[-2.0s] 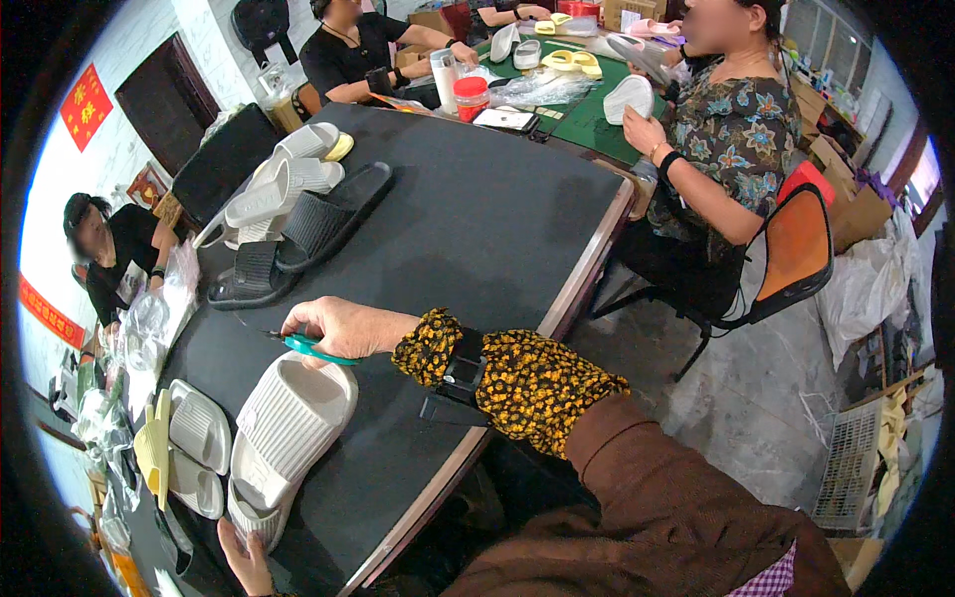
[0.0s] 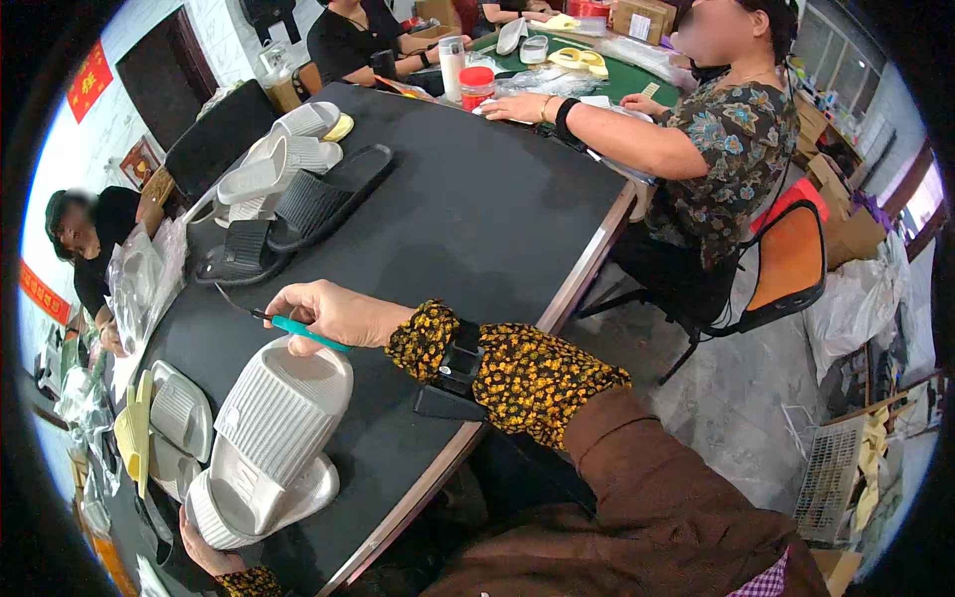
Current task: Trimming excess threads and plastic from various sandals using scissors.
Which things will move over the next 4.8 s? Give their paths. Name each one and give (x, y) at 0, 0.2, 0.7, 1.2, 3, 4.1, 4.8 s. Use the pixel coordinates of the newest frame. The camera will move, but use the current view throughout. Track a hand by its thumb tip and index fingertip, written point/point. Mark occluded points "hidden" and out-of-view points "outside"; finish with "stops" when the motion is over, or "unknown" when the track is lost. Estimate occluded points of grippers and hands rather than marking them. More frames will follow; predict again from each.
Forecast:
teal-handled scissors: (286, 324) (289, 311) (284, 305) (286, 310) (293, 291) (291, 288) (312, 271)
white ribbed sandal: (275, 425) (269, 416) (270, 402) (268, 401) (407, 157) stops
white ribbed sandal: (269, 504) (260, 499) (247, 479) (234, 481) (347, 217) stops
left hand: (183, 518)/(184, 500) (191, 510)/(187, 492) (188, 507)/(185, 493) (205, 511)/(199, 497) (252, 324)/(248, 309) (134, 465)/(140, 463) (163, 476)/(148, 472)
right hand: (292, 356)/(271, 326) (290, 342)/(268, 309) (289, 336)/(270, 298) (290, 334)/(274, 303) (279, 299)/(283, 264) (278, 305)/(282, 274) (299, 289)/(295, 260)

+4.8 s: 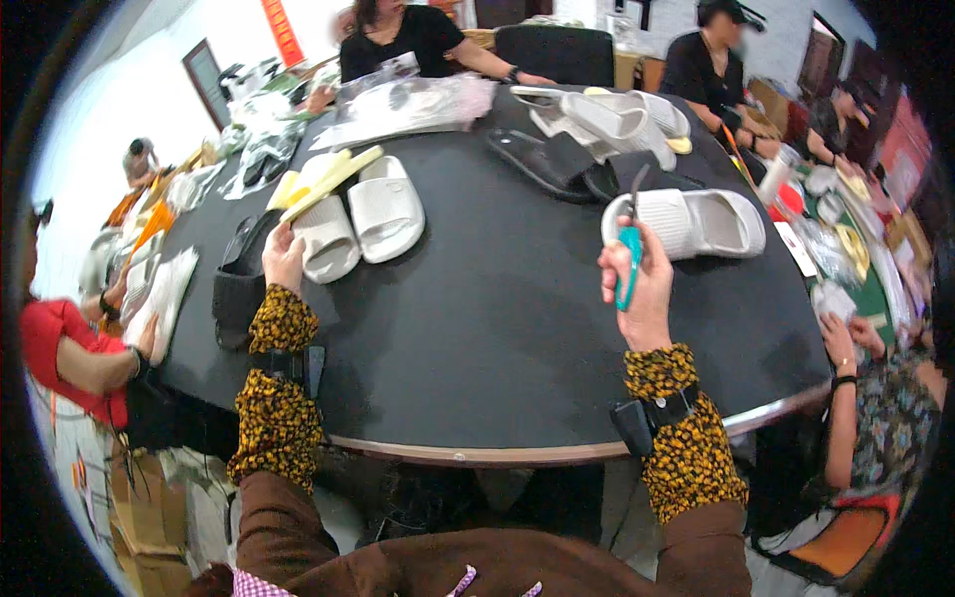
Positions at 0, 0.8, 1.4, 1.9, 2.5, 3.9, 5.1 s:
black ribbed sandal with size sticker: (257, 246) (272, 263) (268, 223) (534, 183) (556, 207) stops
black ribbed sandal: (239, 298) (256, 307) (369, 253) (540, 304) (500, 323) stops
yellow sandal: (286, 191) (286, 191) (286, 191) (286, 191) (338, 176) (394, 185) (394, 185)
off-white ribbed sandal: (325, 236) (325, 236) (325, 236) (325, 236) (341, 237) (375, 259) (375, 259)
left hand: (299, 238)/(286, 223) (239, 265)/(235, 271) (340, 243)/(340, 234) (524, 238)/(534, 213) (334, 199)/(329, 179) (544, 276)/(589, 252) (547, 287)/(575, 284)

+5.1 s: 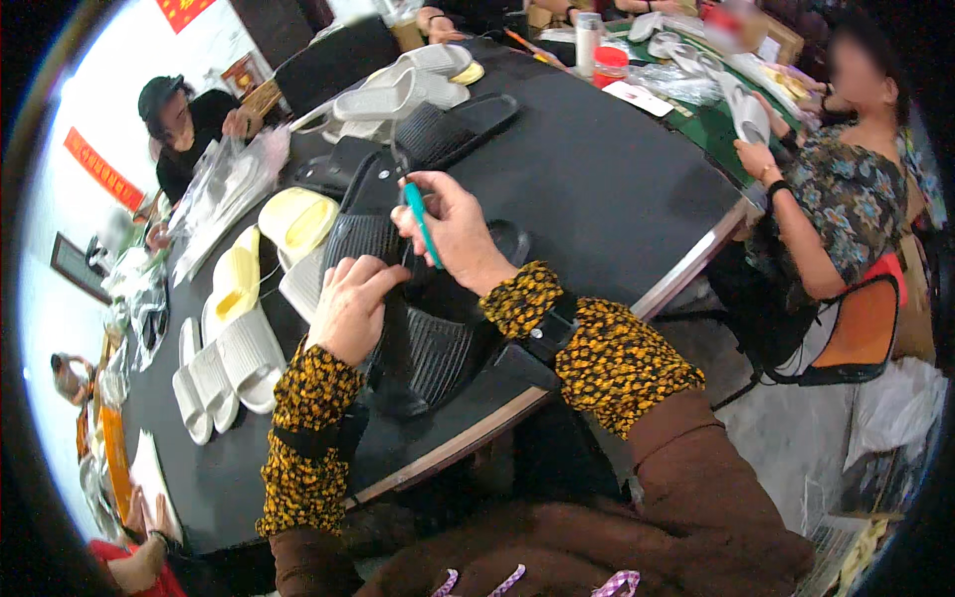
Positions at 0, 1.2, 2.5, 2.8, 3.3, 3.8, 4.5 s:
teal-handled scissors: (415, 204) (405, 205) (379, 289) (380, 324) (372, 322) (375, 276) (389, 271)
left hand: (378, 294)/(401, 276) (341, 275)/(348, 273) (283, 304)/(288, 298) (281, 311)/(288, 305) (283, 310)/(290, 304) (331, 326)/(327, 297) (232, 315)/(239, 304)
right hand: (397, 212)/(404, 187) (389, 219)/(397, 188) (366, 315)/(351, 283) (377, 348)/(366, 333) (366, 337)/(358, 331) (371, 283)/(361, 278) (385, 286)/(376, 272)

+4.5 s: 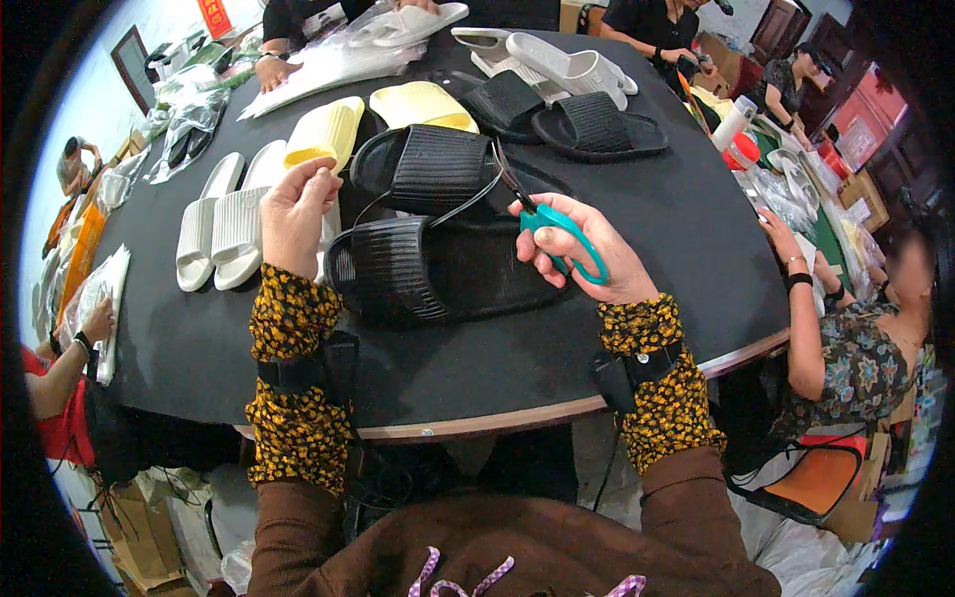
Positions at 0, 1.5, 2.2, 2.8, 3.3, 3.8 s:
teal-handled scissors: (540, 221) (551, 238) (548, 212) (561, 208) (546, 213) (575, 193)
thin plastic tie string: (466, 203) hidden hidden (225, 440) hidden hidden
left hand: (322, 167)/(333, 160) (320, 178)/(324, 186) (156, 377)/(159, 366) (234, 455)/(236, 453) (240, 478)/(234, 479) (241, 336)/(238, 308)
right hand: (538, 233)/(518, 213) (544, 259)/(523, 233) (548, 205)/(523, 209) (555, 209)/(541, 197) (541, 215)/(526, 203) (565, 193)/(553, 182)

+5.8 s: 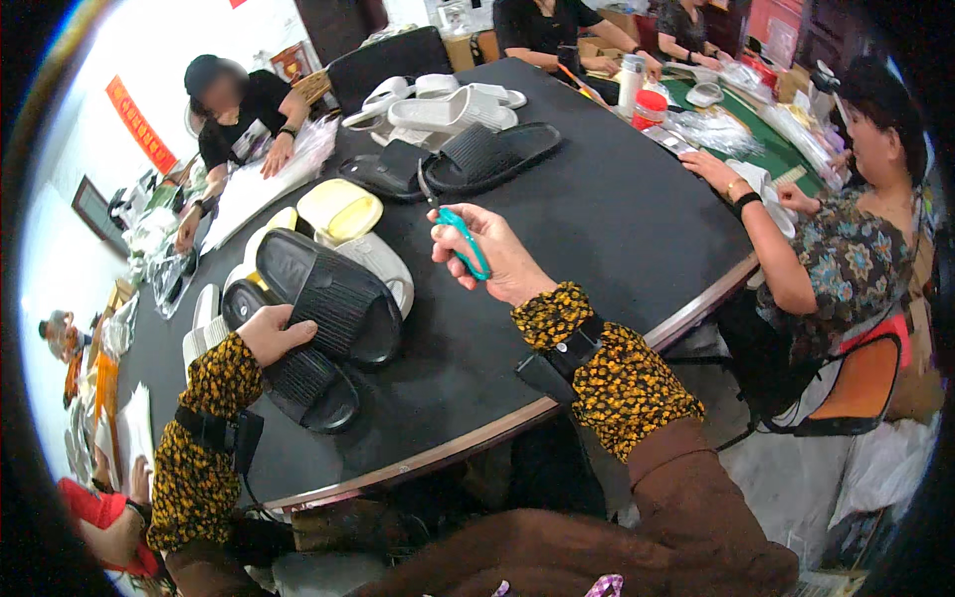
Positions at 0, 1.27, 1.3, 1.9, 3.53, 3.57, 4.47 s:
teal-handled scissors: (451, 224) (424, 293) (424, 295) (423, 286) (424, 269) (425, 269) (419, 256)
black ribbed sandal with size sticker: (293, 366) (343, 291) (343, 292) (346, 293) (353, 327) stops
black ribbed sandal: (328, 294) (280, 262) (281, 264) (290, 243) (337, 235) (338, 235) (328, 241)
left hand: (310, 325)/(297, 334) (312, 287)/(300, 257) (312, 288)/(300, 257) (322, 291)/(306, 256) (327, 293)/(336, 271) (329, 294)/(337, 272) (332, 301)/(340, 302)
right hand: (438, 232)/(433, 223) (424, 314)/(422, 278) (422, 313)/(421, 278) (420, 298)/(418, 271) (427, 285)/(423, 246) (428, 284)/(424, 245) (416, 269)/(422, 233)

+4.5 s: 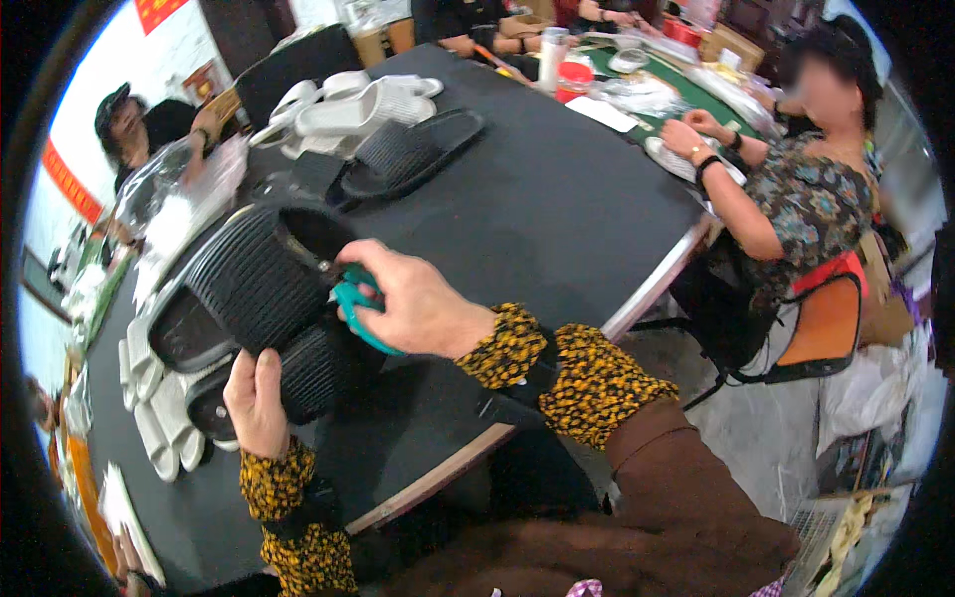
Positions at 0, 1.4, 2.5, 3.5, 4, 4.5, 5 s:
teal-handled scissors: (349, 288) (366, 249) (393, 214) (437, 187) (440, 186) (444, 185) (414, 218)
black ribbed sandal with size sticker: (298, 379) (307, 361) (300, 359) (249, 409) (240, 390) (274, 427) (282, 426)
black ribbed sandal: (251, 284) (258, 275) (302, 252) (307, 225) (289, 250) (325, 292) (332, 331)
left hand: (267, 354)/(276, 353) (250, 352)/(252, 322) (279, 357)/(248, 317) (292, 440)/(283, 417) (266, 472)/(266, 463) (272, 484)/(233, 433) (280, 489)/(224, 427)
right hand: (348, 303)/(348, 261) (355, 267)/(371, 220) (372, 229)/(391, 193) (412, 199)/(423, 170) (422, 192)/(426, 170) (426, 200)/(423, 174) (404, 236)/(398, 207)

